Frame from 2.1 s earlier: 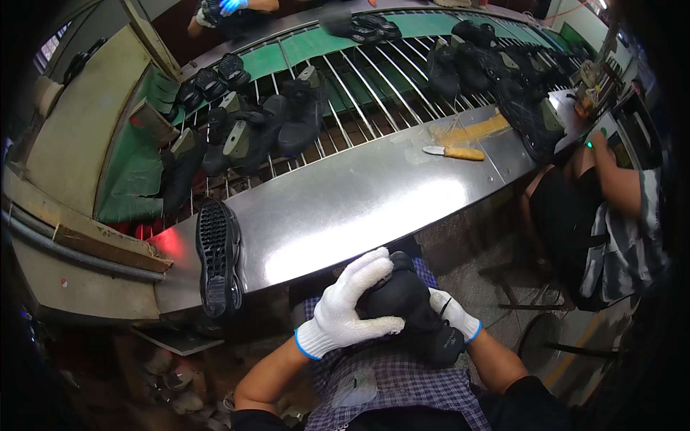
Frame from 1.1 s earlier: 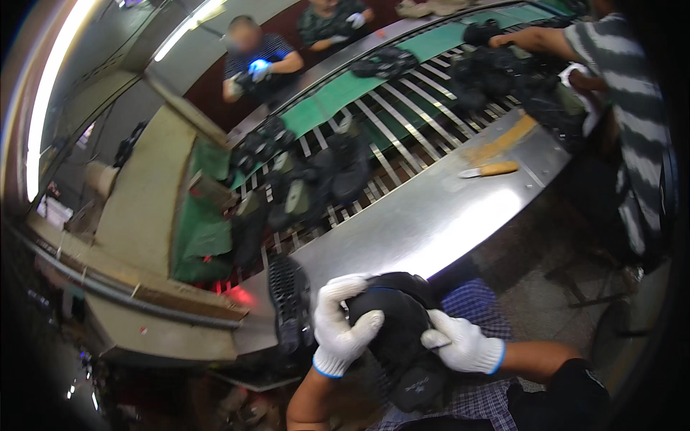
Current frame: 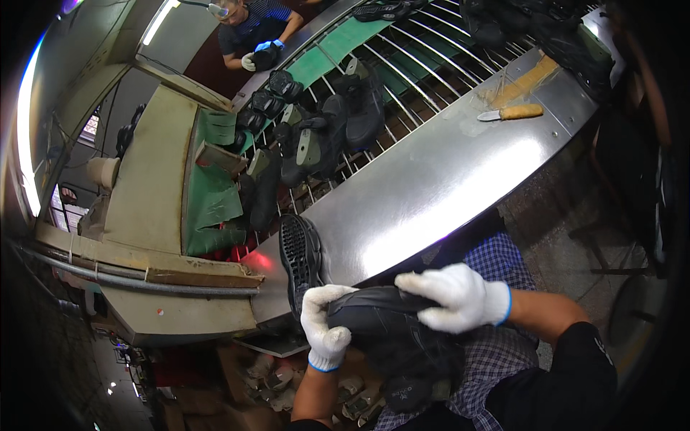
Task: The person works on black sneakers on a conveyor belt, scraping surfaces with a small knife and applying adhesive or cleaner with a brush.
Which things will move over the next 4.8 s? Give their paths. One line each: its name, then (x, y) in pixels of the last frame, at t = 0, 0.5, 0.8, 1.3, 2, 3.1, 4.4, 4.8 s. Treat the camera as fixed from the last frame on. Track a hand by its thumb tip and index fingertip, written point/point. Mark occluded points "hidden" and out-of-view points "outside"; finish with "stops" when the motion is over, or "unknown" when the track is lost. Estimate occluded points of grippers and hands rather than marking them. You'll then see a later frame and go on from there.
black sneaker with blue accents: (399, 339) (395, 335) (389, 339) (414, 327) (461, 305) (473, 304) (463, 305) (446, 292)
left hand: (347, 332)/(337, 287) (336, 331)/(330, 288) (328, 330)/(327, 293) (379, 287)/(376, 264) (436, 259)/(419, 239) (457, 298)/(450, 250) (440, 229)/(455, 243) (475, 345)/(453, 309)
right hand: (422, 310)/(402, 274) (430, 325)/(404, 288) (440, 325)/(414, 315) (429, 321)/(401, 273) (468, 271)/(446, 214) (491, 273)/(471, 221) (464, 367)/(482, 352) (453, 324)/(470, 310)

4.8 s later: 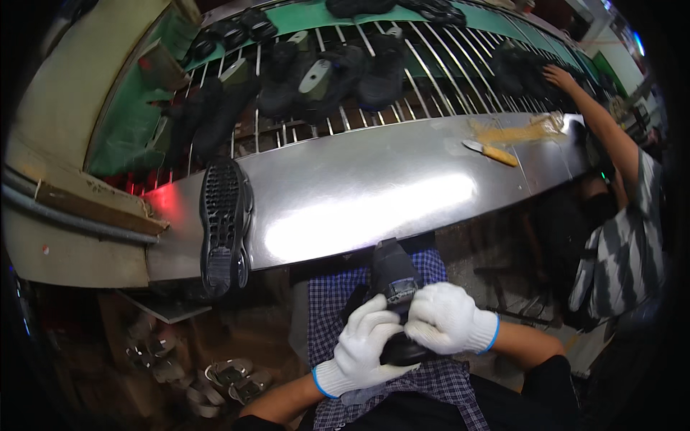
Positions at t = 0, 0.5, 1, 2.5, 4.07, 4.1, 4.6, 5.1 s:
black sneaker with blue accents: (397, 302) (394, 302) (400, 304) (430, 201) (354, 196) (354, 198) (352, 199) (334, 199)
small knife with yellow handle: (492, 153) (492, 153) (492, 153) hidden (380, 193) (382, 191) (353, 231) (346, 233)
left hand: (417, 358)/(406, 320) (404, 345)/(388, 312) (402, 337)/(373, 298) (448, 254)/(484, 209) (342, 238)/(313, 174) (340, 238)/(312, 176) (337, 233)/(311, 179) (329, 260)/(265, 203)
right hand: (405, 336)/(419, 324) (405, 361)/(410, 307) (413, 340)/(411, 282) (473, 166)/(478, 158) (389, 208)/(375, 183) (384, 211)/(369, 186) (384, 233)/(348, 216) (367, 253)/(348, 224)

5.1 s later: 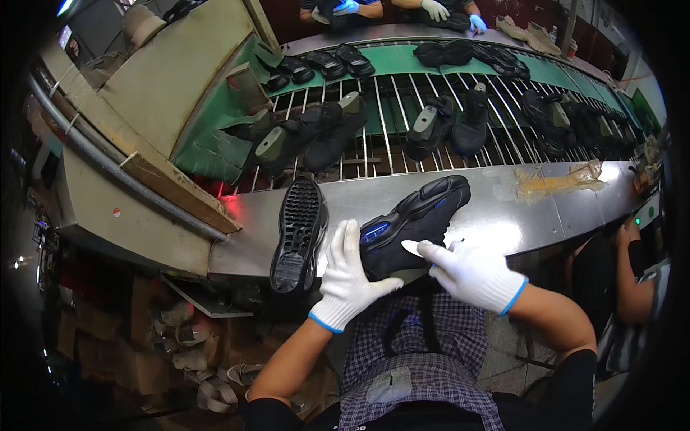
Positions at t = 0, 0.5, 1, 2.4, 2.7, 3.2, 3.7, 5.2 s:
black sneaker with blue accents: (410, 228) (413, 231) (416, 224) (437, 227) (408, 246) (406, 253) (404, 240) (384, 268)
small knife with yellow handle: (425, 253) (389, 285) (440, 253) (481, 226) (473, 231) (425, 253) (409, 256) (514, 210)
left hand: (395, 282)/(350, 222) (399, 267)/(355, 225) (396, 267)/(366, 213) (452, 226)/(449, 175) (370, 269)/(351, 214) (395, 261)/(389, 209) (387, 252)/(382, 206) (330, 224)/(326, 214)
right hand: (433, 277)/(422, 249) (395, 302)/(377, 276) (450, 271)/(429, 235) (474, 235)/(472, 226) (458, 239)/(461, 228) (423, 267)/(439, 262) (405, 273)/(421, 260) (447, 271)/(447, 258)

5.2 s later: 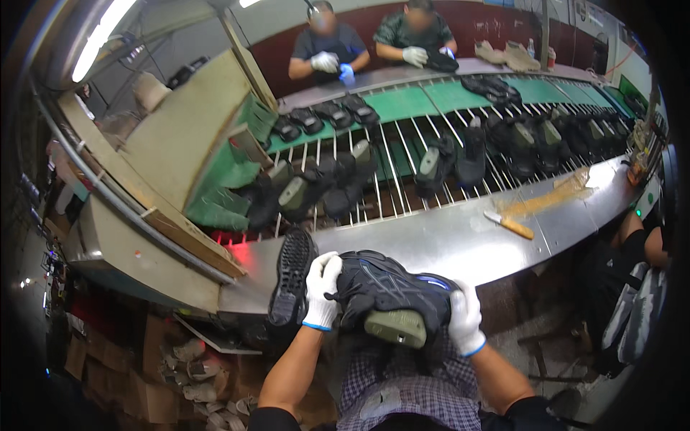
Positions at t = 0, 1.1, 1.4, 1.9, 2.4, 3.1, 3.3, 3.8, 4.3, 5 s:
black sneaker with blue accents: (390, 296) (400, 348) (406, 345) (436, 288) (431, 299) (423, 312) (416, 323) (449, 221) (525, 161) (522, 162)
black sneaker upper on a green last: (433, 167) (433, 167) (433, 167) (433, 167) (433, 167) (433, 167) (433, 167) (433, 167) (433, 167) (444, 187)
left hand: (337, 262)/(333, 254) (394, 276)/(403, 273) (389, 273)/(395, 267) (419, 324)/(411, 275) (438, 327)/(440, 317) (419, 345)/(421, 337) (407, 360)/(409, 353) (385, 303)/(368, 275) (353, 296)/(347, 281) (366, 294)/(357, 280)
right hand: (450, 292)/(449, 280) (405, 289)/(418, 296) (434, 353)/(420, 341) (476, 287)/(480, 253) (486, 309)/(491, 286) (428, 276)/(430, 273) (405, 287)/(407, 282) (471, 223)/(457, 218) (492, 157)/(500, 139) (445, 214)/(456, 191)

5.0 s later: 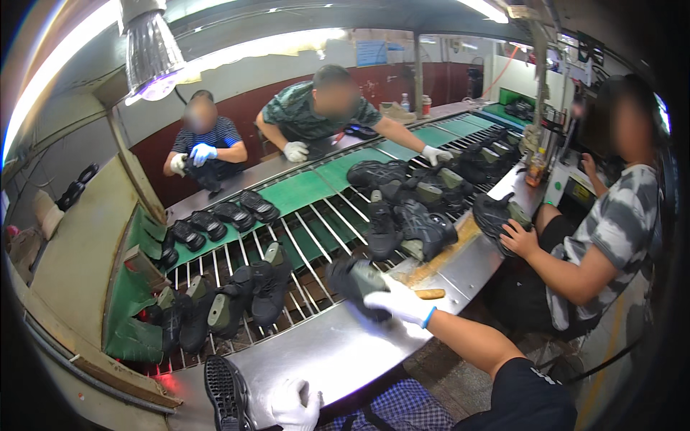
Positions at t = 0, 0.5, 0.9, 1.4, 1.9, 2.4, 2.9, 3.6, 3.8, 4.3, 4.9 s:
black sneaker upper on a green last: (361, 287) (380, 398) (380, 403) (395, 401) (394, 399) (415, 393) (413, 372) (412, 376) (424, 390) outside outside
black rubber sole: (227, 393) (227, 393) (227, 393) (227, 397) (304, 411) (357, 426) (350, 429) outside outside (367, 404) (368, 405)
left hand: (315, 390)/(301, 380) (350, 351)/(340, 342) (372, 381)/(348, 358) (219, 357)/(196, 347) (276, 394)/(278, 378) (357, 398)/(347, 372) (339, 389)/(330, 366) (334, 397)/(328, 376) (341, 402)/(336, 381) outside/(353, 407) outside/(349, 416)
right hand: (366, 303)/(369, 276) (409, 415)/(399, 385) (396, 389)/(381, 392) (411, 386)/(389, 390) (403, 378)/(380, 388) (405, 358)/(385, 363) (369, 340)/(353, 346) (381, 349)/(364, 357) (413, 368)/(394, 376) (411, 419)/(390, 427) (399, 428)/outside

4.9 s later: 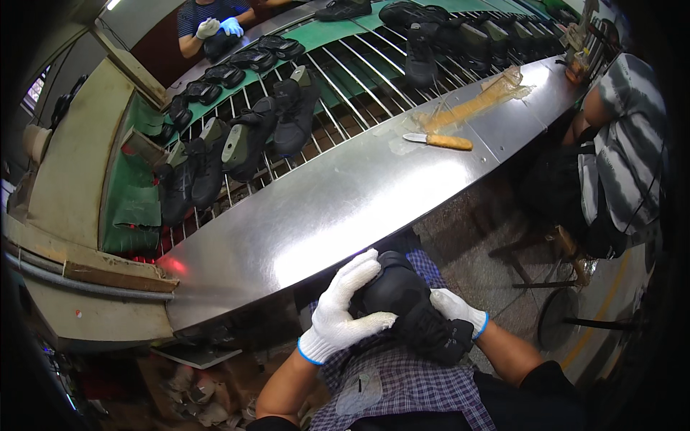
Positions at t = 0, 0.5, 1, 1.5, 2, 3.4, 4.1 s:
black sneaker upper on a green last: (415, 312) (366, 318) (343, 360) (335, 359) (329, 361) (377, 347) (381, 341)
black rubber sole: (392, 261) (354, 253) (305, 303) (310, 304) (306, 306) (342, 292) (343, 305)
left hand: (393, 323)/(375, 266) (343, 302)/(311, 259) (294, 325)/(275, 296) (285, 321)/(275, 293) (275, 324)/(271, 296) (355, 279)/(346, 261) (362, 332)/(342, 288)
right hand: (425, 294)/(405, 305) (377, 302)/(371, 284) (328, 306)/(310, 288) (361, 324)/(341, 290) (353, 334)/(330, 295) (381, 322)/(360, 259) (390, 311)/(372, 264)

